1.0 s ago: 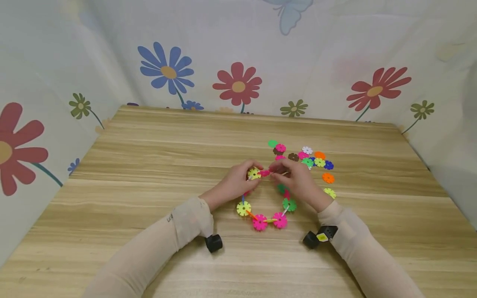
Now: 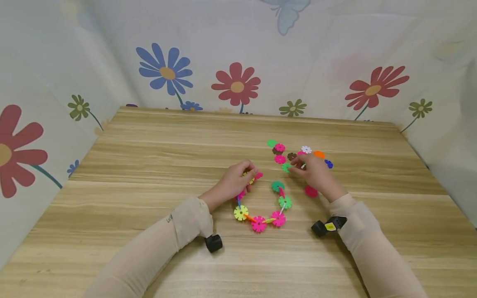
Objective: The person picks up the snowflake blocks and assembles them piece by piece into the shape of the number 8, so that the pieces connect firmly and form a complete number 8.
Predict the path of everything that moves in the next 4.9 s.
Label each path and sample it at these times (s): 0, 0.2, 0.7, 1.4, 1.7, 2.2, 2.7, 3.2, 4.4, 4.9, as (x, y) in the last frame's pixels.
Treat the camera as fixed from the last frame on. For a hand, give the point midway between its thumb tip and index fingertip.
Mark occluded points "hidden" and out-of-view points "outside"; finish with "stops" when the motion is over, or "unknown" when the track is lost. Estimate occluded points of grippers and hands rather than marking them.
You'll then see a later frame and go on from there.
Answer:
light green snowflake block: (286, 167) (287, 167) (287, 166) (287, 168) (287, 166) (284, 164) (270, 172) (286, 170) (266, 176) (264, 175)
right hand: (285, 167) (286, 168) (284, 167) (285, 165) (285, 164) (281, 163) (269, 168) (283, 167) (263, 174) (273, 163)

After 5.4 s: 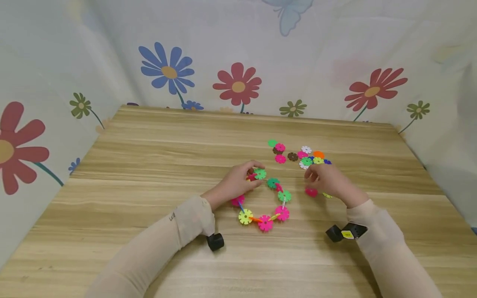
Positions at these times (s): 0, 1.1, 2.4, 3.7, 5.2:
light green snowflake block: (260, 174) (259, 174) (256, 171) (255, 170) (248, 171)
pink snowflake block: (312, 191) (296, 167) (268, 172) (264, 171) (258, 171)
right hand: (298, 182) (293, 168) (266, 173) (260, 171) (261, 174)

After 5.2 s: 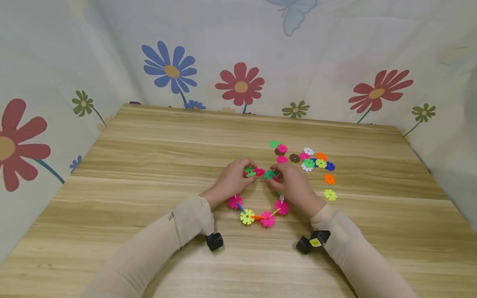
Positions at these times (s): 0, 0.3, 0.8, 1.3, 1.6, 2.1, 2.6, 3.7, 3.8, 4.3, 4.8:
multicolored snowflake block assembly: (259, 197) (260, 197) (260, 198) (260, 198) (259, 198) (259, 199) (259, 198) (258, 200) (259, 200) (258, 199) (253, 190)
left hand: (253, 172) (254, 172) (254, 173) (255, 173) (255, 174) (255, 174) (254, 173) (276, 197) (277, 207) (269, 223) (263, 208)
right hand: (263, 175) (263, 175) (261, 175) (261, 176) (261, 176) (259, 176) (259, 175) (279, 161) (283, 160) (301, 160) (303, 162)

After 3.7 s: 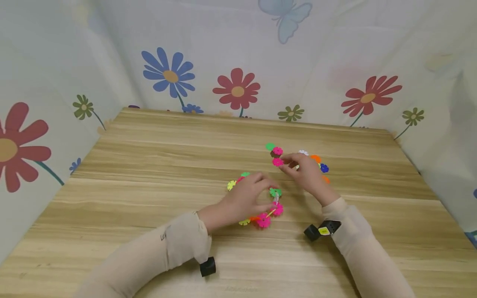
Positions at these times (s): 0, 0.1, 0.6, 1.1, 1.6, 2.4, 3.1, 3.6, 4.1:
multicolored snowflake block assembly: (254, 199) (254, 200) (254, 199) (249, 190) (245, 180) (242, 177) (243, 177) (242, 178) (236, 176)
light green snowflake block: (245, 175) (246, 177) (247, 177) (242, 169) (236, 162) (233, 160) (234, 161) (234, 161) (225, 160)
pink snowflake block: (255, 177) (255, 177) (255, 177) (251, 169) (244, 162) (241, 159) (242, 160) (242, 160) (232, 159)
light green snowflake block: hidden hidden (304, 165) (303, 164) (303, 165) (276, 176) (264, 190) (262, 190) (259, 186)
left hand: (271, 197) (272, 207) (264, 222) (258, 208) (254, 192) (251, 191) stops
right hand: (275, 162) (279, 161) (295, 162) (298, 164) (299, 162) (273, 176) (260, 190) (258, 189) (274, 176)

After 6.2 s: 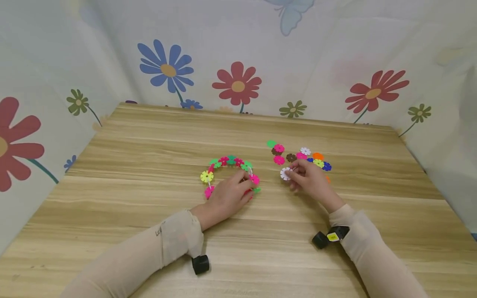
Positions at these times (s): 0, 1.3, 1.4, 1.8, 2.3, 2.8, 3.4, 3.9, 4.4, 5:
multicolored snowflake block assembly: (231, 180) (234, 178) (233, 179) (234, 181) (241, 203) (240, 204) (237, 206) stops
light green snowflake block: (256, 190) (259, 190) (260, 190) (260, 189) (269, 192) hidden hidden hidden hidden hidden
white snowflake block: (285, 174) (266, 189) (265, 190) (267, 186) (272, 184) (266, 181) (264, 184) (265, 187) stops
left hand: (251, 189) (252, 190) (252, 190) (254, 190) (262, 194) (266, 180) (259, 185) (262, 187) stops
right hand: (281, 173) (261, 187) (261, 187) (262, 182) (267, 176) (264, 176) (274, 160) (274, 160) (276, 163) (279, 163)

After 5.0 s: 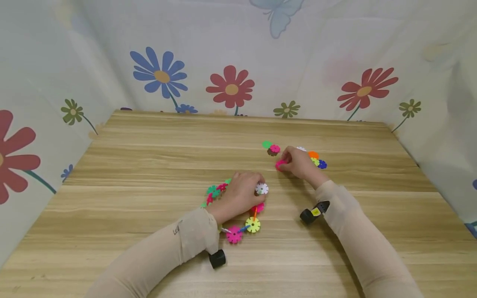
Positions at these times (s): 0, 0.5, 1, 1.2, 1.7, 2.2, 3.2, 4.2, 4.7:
white snowflake block: (262, 189) (262, 187) (261, 184) (262, 184) (262, 186) (254, 173) hidden (262, 192) (262, 191)
pink snowflake block: (281, 165) (274, 174) (271, 179) (271, 180) (270, 181) (262, 169) (259, 175) (268, 182) (265, 181)
orange snowflake block: (320, 177) (320, 177) (320, 177) (320, 177) (320, 177) (318, 177) (315, 177) (276, 179) (272, 180)
left hand: (260, 188) (259, 187) (259, 184) (260, 185) (263, 185) (256, 172) (254, 179) (262, 185) (261, 184)
right hand: (274, 163) (270, 175) (267, 180) (267, 181) (264, 182) (294, 165) (306, 175) (269, 173) (266, 174)

